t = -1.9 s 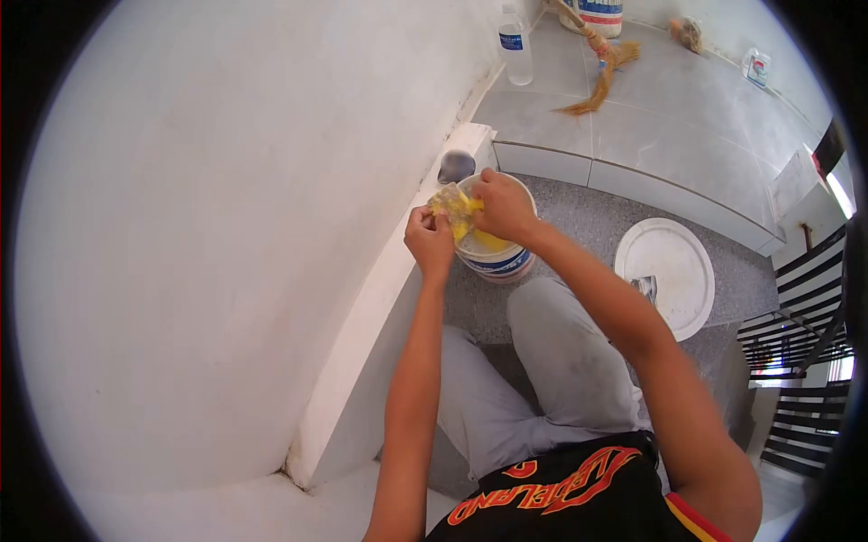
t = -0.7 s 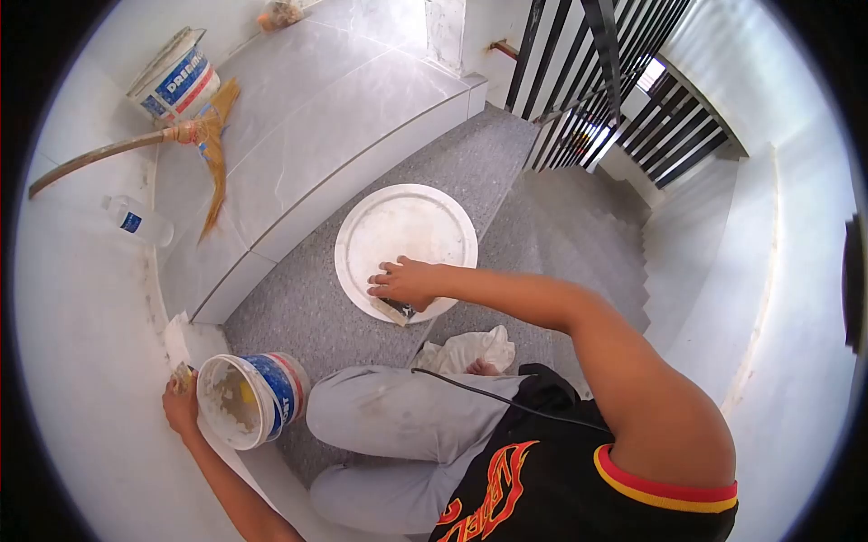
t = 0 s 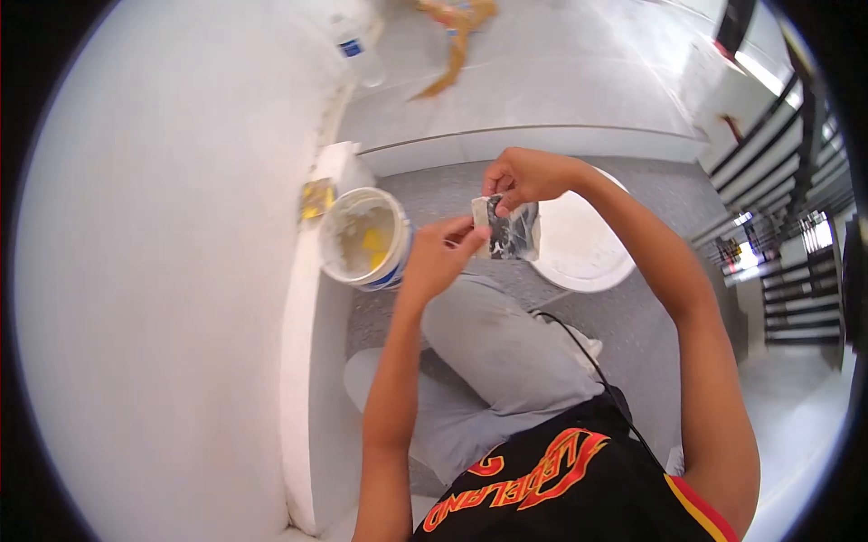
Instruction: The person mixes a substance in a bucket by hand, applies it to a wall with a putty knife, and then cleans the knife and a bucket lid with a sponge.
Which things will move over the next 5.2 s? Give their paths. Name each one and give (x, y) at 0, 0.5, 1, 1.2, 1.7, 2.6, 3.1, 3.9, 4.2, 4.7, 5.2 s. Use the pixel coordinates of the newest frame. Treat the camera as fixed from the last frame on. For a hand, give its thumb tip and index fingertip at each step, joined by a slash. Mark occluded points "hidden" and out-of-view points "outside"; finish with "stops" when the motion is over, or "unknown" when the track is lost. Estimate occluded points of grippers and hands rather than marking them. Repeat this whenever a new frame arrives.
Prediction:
metal putty knife: (507, 228) (299, 273) (302, 287) (300, 289) (319, 274) (343, 267) (335, 259) (325, 263) (325, 261) (324, 259) (339, 262)
yellow sponge: (373, 241) (373, 241) (386, 246) (391, 247) (388, 247) (318, 246) (347, 228) (372, 240) (380, 244) (356, 239) (328, 232)
left hand: (477, 226)/(472, 218) (298, 284)/(308, 289) (302, 293)/(306, 290) (297, 294)/(301, 289) (305, 275)/(315, 274) (319, 252)/(318, 254) (319, 250)/(318, 254) (319, 254)/(312, 259) (313, 253)/(308, 258) (310, 252)/(307, 258) (312, 242)/(320, 252)
right hand: (506, 214)/(496, 201) (366, 239)/(367, 231) (393, 259)/(396, 252) (398, 252)/(403, 243) (389, 240)/(391, 234) (328, 243)/(321, 243) (352, 222)/(343, 223) (382, 240)/(381, 233) (393, 246)/(394, 238) (380, 233)/(382, 226) (334, 231)/(319, 217)

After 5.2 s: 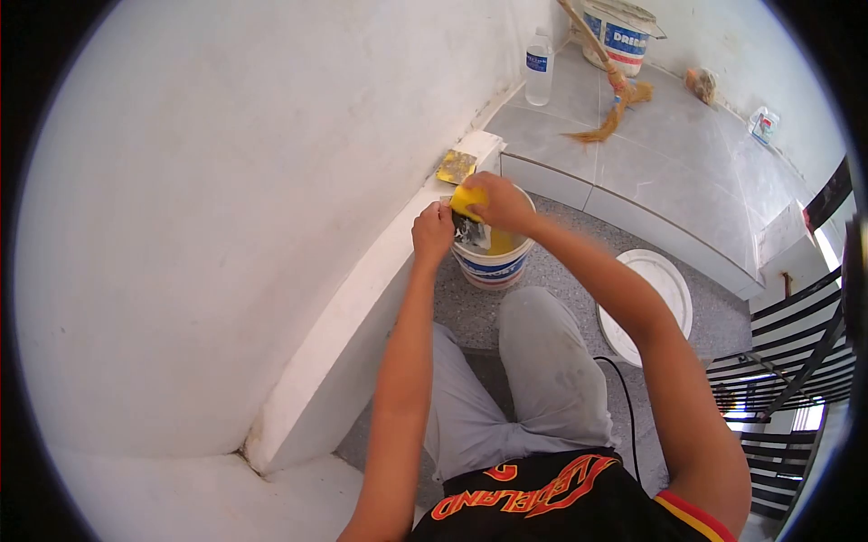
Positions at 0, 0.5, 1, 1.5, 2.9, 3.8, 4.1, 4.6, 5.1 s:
metal putty knife: (469, 230) (460, 209) (460, 229) (461, 215) (468, 225) stops
yellow sponge: (468, 201) (463, 238) (457, 218) (475, 225) (465, 192) hidden hidden (453, 205) (470, 214)
right hand: (476, 202)/(469, 183) (479, 233)/(469, 236) (467, 218)/(457, 214) (487, 228)/(476, 228) (469, 193)/(475, 190) (505, 234)/(503, 230) (500, 224)/(502, 222) (457, 209)/(457, 198) (481, 216)/(477, 210)

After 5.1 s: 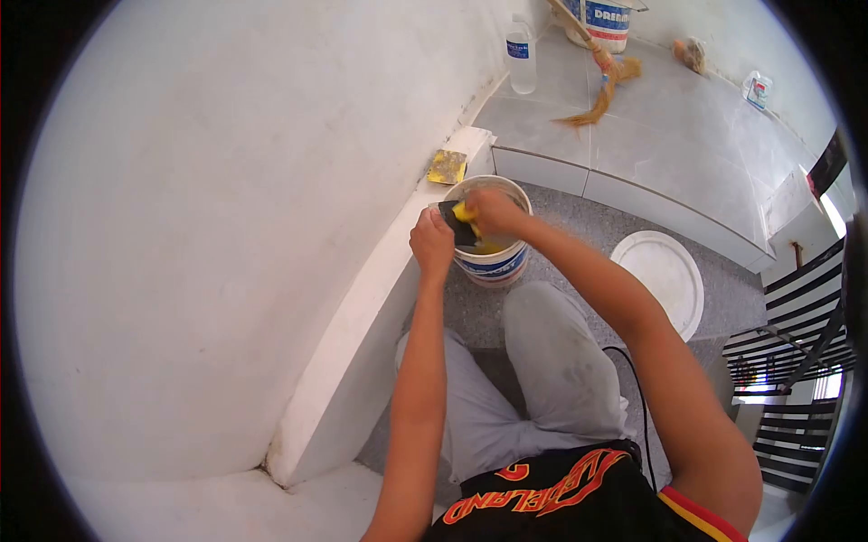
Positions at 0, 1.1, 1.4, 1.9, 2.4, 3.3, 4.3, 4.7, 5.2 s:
metal putty knife: (457, 225) (443, 201) (436, 210) (441, 223) (459, 231) (463, 232) (447, 217) (450, 215) (459, 217)
yellow sponge: (464, 214) (513, 185) (480, 224) (484, 233) (488, 243) (460, 207) (480, 227) (487, 234) (479, 225)
left hand: (435, 205)/(437, 214) (433, 199)/(437, 204) (421, 208)/(429, 229) (423, 218)/(426, 217) (442, 208)/(437, 214) (443, 210)/(442, 211) (433, 205)/(426, 208) (436, 203)/(430, 206) (444, 204)/(437, 205)
right hand: (475, 215)/(470, 209) (512, 174)/(510, 170) (492, 222)/(490, 215) (495, 234)/(498, 227) (495, 223)/(497, 219) (472, 208)/(469, 211) (484, 243)/(487, 234) (503, 233)/(501, 229) (490, 229)/(489, 218)

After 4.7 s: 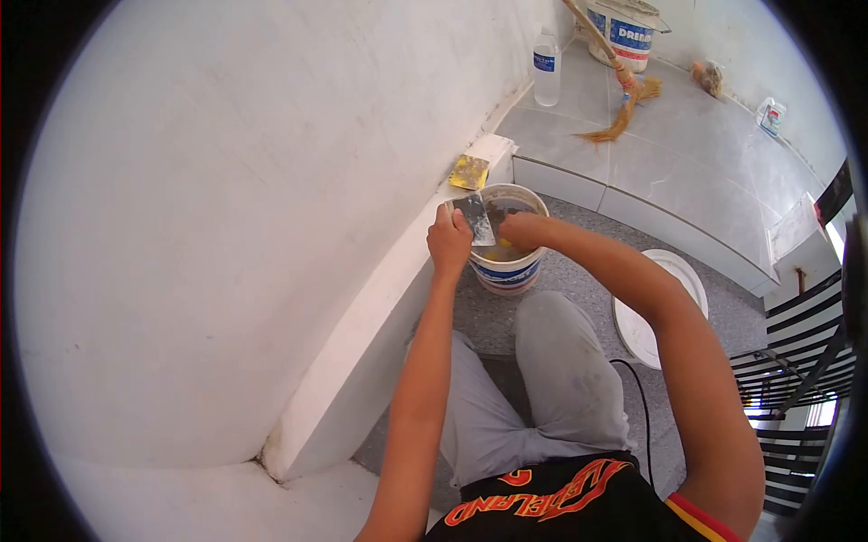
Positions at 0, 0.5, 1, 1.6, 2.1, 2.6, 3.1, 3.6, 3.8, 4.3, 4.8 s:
yellow sponge: (505, 241) (498, 232) (478, 203) (488, 204) (487, 204) (492, 201) (487, 192) (491, 198) (497, 187) (503, 231) (493, 250)
right hand: (520, 242)/(518, 237) (510, 236)/(509, 226) (485, 207)/(486, 207) (495, 209)/(489, 203) (494, 210)/(492, 208) (500, 206)/(500, 202) (484, 196)/(487, 191) (494, 196)/(499, 194) (494, 198)/(502, 195) (511, 227)/(514, 217) (500, 264)/(505, 257)

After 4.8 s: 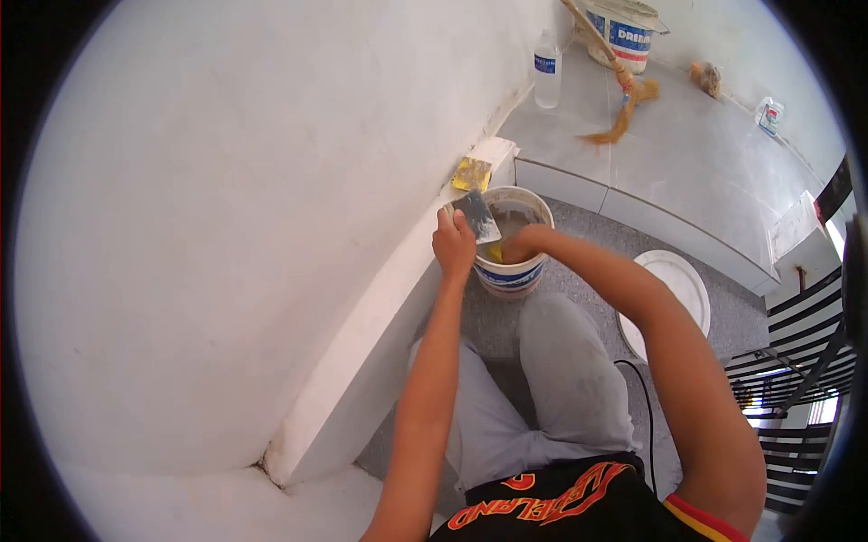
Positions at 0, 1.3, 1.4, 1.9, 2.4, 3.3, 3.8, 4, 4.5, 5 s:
yellow sponge: (496, 252) (477, 218) (484, 232) (480, 237) (496, 234) (492, 236) (488, 236) (492, 198) (484, 206) (511, 218)
right hand: (504, 267)/(508, 260) (490, 218)/(484, 213) (496, 230)/(488, 228) (485, 241)/(477, 234) (506, 236)/(494, 232) (502, 232)/(491, 227) (499, 229)/(489, 225) (499, 202)/(493, 195) (491, 205)/(484, 198) (515, 224)/(508, 215)

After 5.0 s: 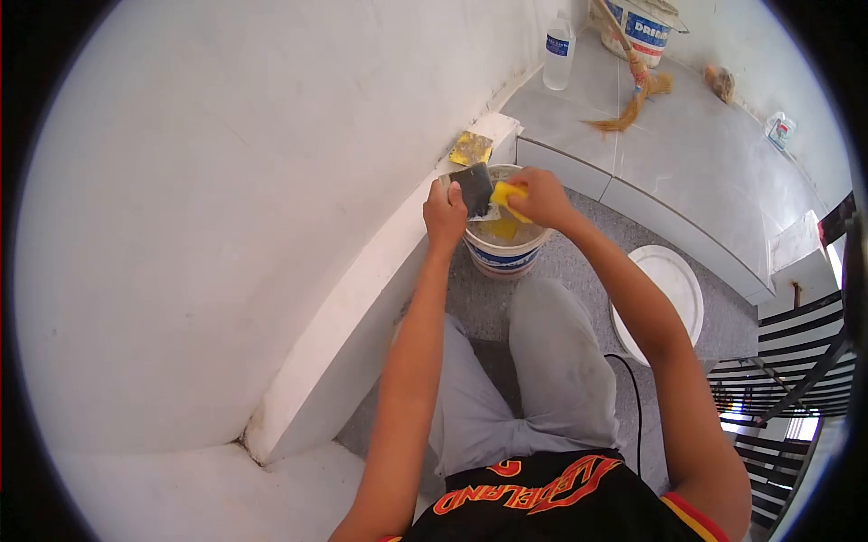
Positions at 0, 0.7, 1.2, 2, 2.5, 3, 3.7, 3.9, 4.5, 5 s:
metal putty knife: (471, 191) (462, 191) (465, 188) (456, 193) (453, 195) (455, 196) (464, 187) (463, 189) (469, 189) (474, 187)
yellow sponge: (510, 198) (493, 178) (502, 181) (499, 208) (497, 223) (496, 196) (497, 184) (501, 192) (501, 175) (509, 180)
left hand: (458, 180)/(454, 185) (456, 193)/(449, 203) (461, 190)/(451, 204) (457, 193)/(444, 205) (456, 194)/(440, 203) (456, 194)/(440, 199) (477, 188)/(466, 186) (467, 187)/(461, 190) (477, 193)/(473, 196) (480, 191)/(476, 194)
right hand: (514, 204)/(508, 194) (489, 174)/(495, 171) (494, 171)/(495, 173) (507, 233)/(506, 228) (514, 222)/(512, 217) (496, 184)/(494, 182) (490, 174)/(498, 186) (494, 178)/(507, 179) (506, 173)/(512, 166) (512, 177)/(512, 171)

